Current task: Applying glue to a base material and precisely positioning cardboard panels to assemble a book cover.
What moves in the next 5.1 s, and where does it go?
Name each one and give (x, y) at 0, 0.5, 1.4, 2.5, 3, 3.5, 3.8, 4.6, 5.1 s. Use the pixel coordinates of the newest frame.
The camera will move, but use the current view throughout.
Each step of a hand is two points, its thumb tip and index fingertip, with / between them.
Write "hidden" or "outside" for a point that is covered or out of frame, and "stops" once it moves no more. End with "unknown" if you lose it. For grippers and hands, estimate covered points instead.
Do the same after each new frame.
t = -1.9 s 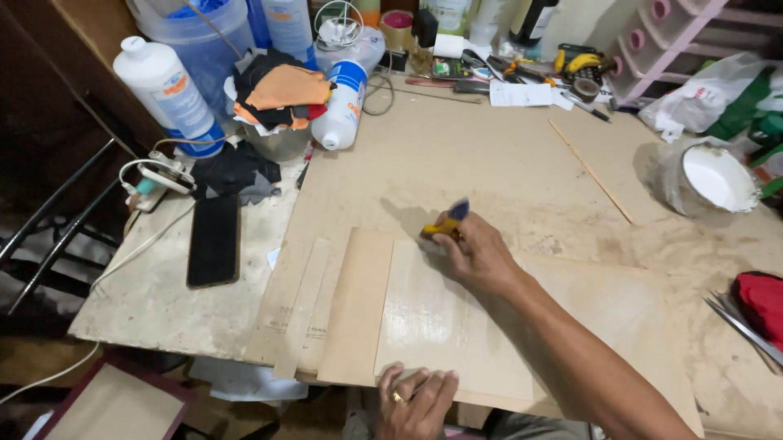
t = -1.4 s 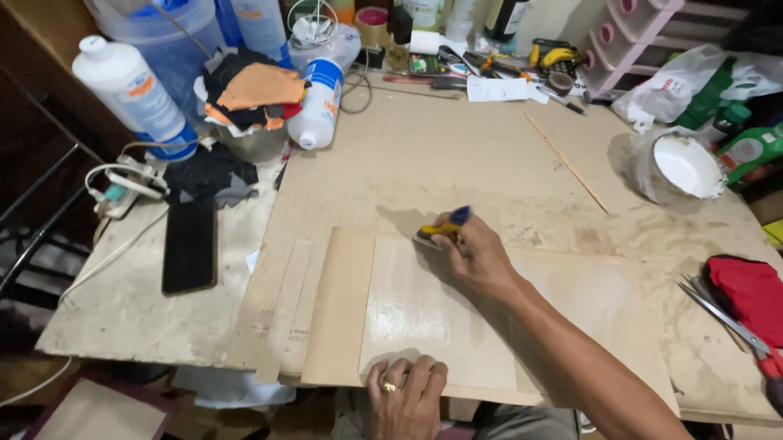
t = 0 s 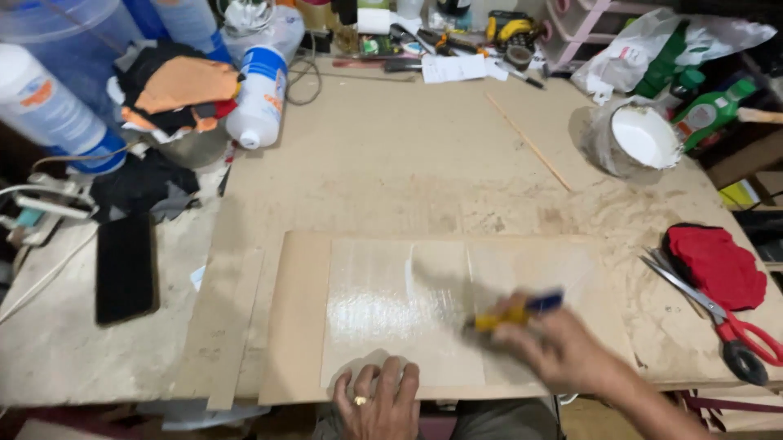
yellow and blue paintbrush: (509, 317) (478, 237) (374, 292) (364, 337) (336, 396) (334, 421) (335, 395) (405, 287) (434, 297)
left hand: (400, 380)/(410, 368) (391, 373)/(412, 367) (423, 379)/(408, 366) (347, 266)/(355, 270) (355, 258)/(355, 266) (343, 256)/(349, 264) (347, 262)/(358, 265) (364, 266)/(358, 268) (356, 314)/(356, 285)
right hand: (502, 333)/(484, 325) (467, 245)/(455, 249) (374, 312)/(357, 301) (366, 353)/(368, 343) (354, 393)/(329, 404) (330, 438)/(326, 425) (356, 393)/(332, 394) (395, 305)/(398, 295) (448, 320)/(440, 311)

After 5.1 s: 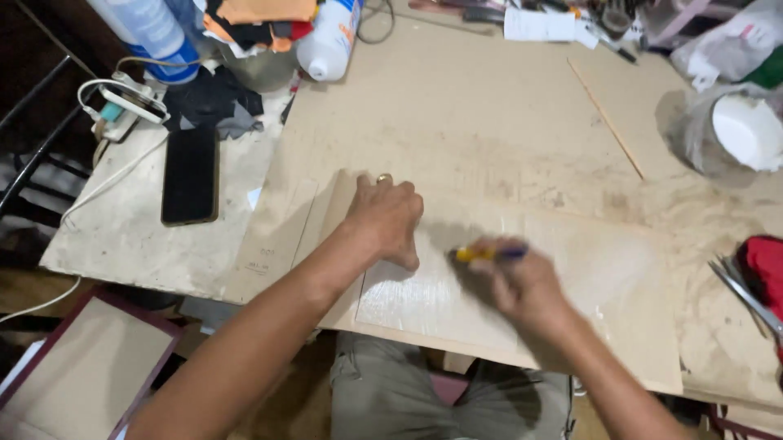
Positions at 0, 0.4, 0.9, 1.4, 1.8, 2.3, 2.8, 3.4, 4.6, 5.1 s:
yellow and blue paintbrush: (485, 254) (536, 276) (580, 300) (524, 289) (575, 341) (446, 346) (527, 231) (576, 396) (460, 168) (402, 151)
left hand: (402, 255)/(405, 229) (409, 265)/(403, 234) (413, 272)/(404, 236) (416, 267)/(416, 222) (420, 276)/(413, 223) (417, 275)/(411, 223) (422, 275)/(417, 219) (427, 276)/(420, 219) (447, 364)/(432, 327) (414, 333)/(428, 330)
right hand: (496, 279)/(489, 269) (524, 283)/(517, 267) (558, 316)/(547, 302) (519, 298)/(511, 287) (550, 344)/(552, 332) (422, 359)/(414, 340) (504, 247)/(518, 249) (560, 404)/(536, 380) (454, 187)/(448, 189) (401, 174)/(390, 169)

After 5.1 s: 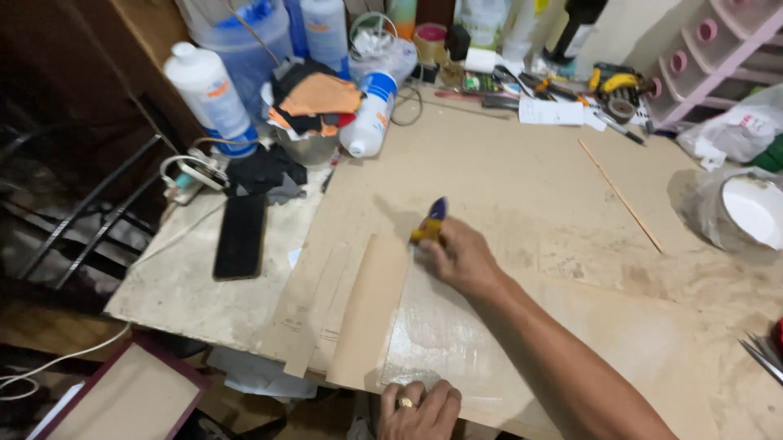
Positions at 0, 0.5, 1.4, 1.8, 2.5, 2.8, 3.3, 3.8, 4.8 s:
yellow and blue paintbrush: (429, 225) (390, 370) outside outside stops
square cardboard panel: (621, 364) (621, 364) (621, 364) (621, 364) (624, 370) (636, 370) (733, 397) (645, 382) (627, 373)
left hand: (437, 397)/(451, 395) outside/(450, 413) (471, 381)/(475, 360) (512, 377)/(512, 335) (523, 381)/(528, 334) (526, 387)/(530, 334) (524, 383)/(531, 333) (531, 387)/(550, 335) (532, 389)/(549, 329)
right hand: (428, 243)/(417, 238) (402, 371)/(381, 373) (778, 256)/(743, 256) (759, 379)/(735, 364) (738, 384)/(721, 375) (723, 371)/(730, 378) outside (746, 399)/(735, 384) (713, 386)/(708, 376)

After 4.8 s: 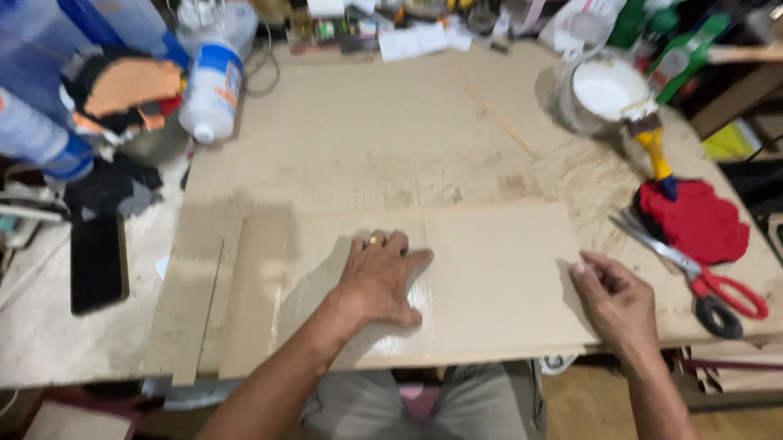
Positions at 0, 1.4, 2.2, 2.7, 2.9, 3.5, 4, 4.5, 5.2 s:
square cardboard panel: (355, 288) (355, 288) (355, 288) (355, 288) (355, 288) (366, 278) (340, 283) (331, 289) (332, 289)
square cardboard panel: (509, 279) (493, 280) (491, 277) (499, 275) (505, 276) (509, 264) stops
thin wooden stick: (492, 110) (492, 110) (492, 110) (492, 110) (492, 110) (492, 110) (495, 113) (476, 234) (431, 284)
left hand: (412, 322)/(428, 261) (414, 320)/(426, 259) (277, 307)/(253, 272) (275, 296)/(264, 268) (280, 296)/(268, 267) (303, 290)/(288, 252) (278, 293)/(266, 266) (404, 281)/(412, 252) (439, 334)/(430, 269)
right hand: (579, 267)/(579, 258) (552, 278)/(570, 265) (565, 295)/(568, 294) (515, 299)/(513, 265) (496, 290)/(496, 246) (489, 238)/(485, 200) (538, 153)/(539, 144) (502, 291)/(496, 281) (471, 278)/(462, 253)

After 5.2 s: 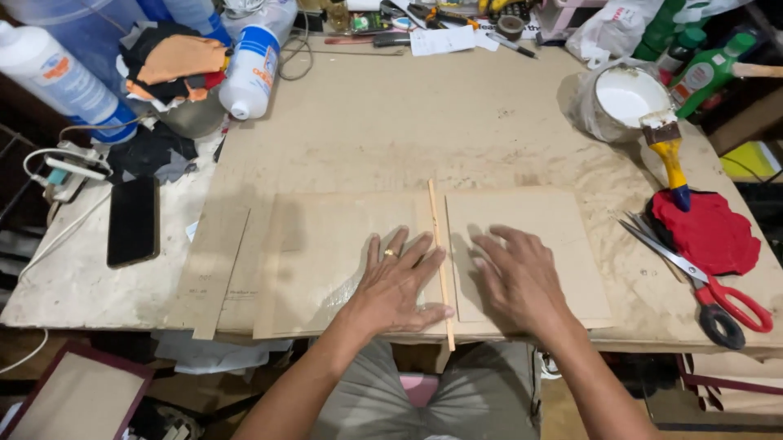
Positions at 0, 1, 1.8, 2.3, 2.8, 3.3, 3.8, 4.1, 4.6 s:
narrow cardboard spine strip: (221, 271) (221, 271) (222, 229) (429, 255) (436, 252) (437, 252) (435, 256) stops
left hand: (445, 312)/(441, 252) (452, 305)/(433, 216) (219, 248)/(212, 238) (417, 248)/(417, 240) (424, 244)/(427, 239) (424, 244)/(426, 238) (423, 253)/(432, 209) (427, 272)/(431, 220) (426, 272)/(429, 219)
right hand: (480, 262)/(474, 239) (449, 287)/(448, 255) (448, 286)/(445, 259) (453, 289)/(447, 269) (454, 287)/(448, 270) (447, 294)/(448, 266) stops

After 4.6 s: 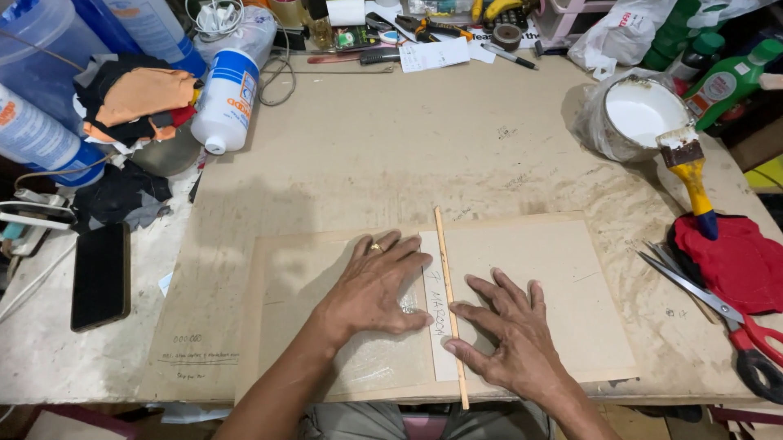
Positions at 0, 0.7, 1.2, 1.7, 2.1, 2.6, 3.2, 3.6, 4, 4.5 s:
square cardboard panel: (340, 315) (340, 315) (340, 315) (340, 315) (340, 315) (340, 315) (332, 321) (295, 314) (259, 313) (259, 313)
thin wooden stick: (451, 306) (451, 306) (451, 306) (451, 306) (451, 306) (451, 306) (448, 306) (464, 304) (463, 404) (394, 335)
left hand: (428, 321)/(430, 257) (430, 328)/(447, 255) (432, 324)/(445, 253) (437, 328)/(446, 255) (441, 329)/(448, 256) (433, 257)/(450, 215) (408, 328)/(404, 294) (393, 325)/(396, 285) (418, 426)/(469, 366) (393, 327)/(388, 296)
right hand: (448, 348)/(450, 312) (448, 349)/(449, 310) (447, 349)/(448, 311) (461, 337)/(451, 311) (448, 369)/(450, 307) (465, 427)/(456, 399) (463, 399)/(470, 395) (500, 409)/(501, 380) outside (471, 337)/(461, 309)

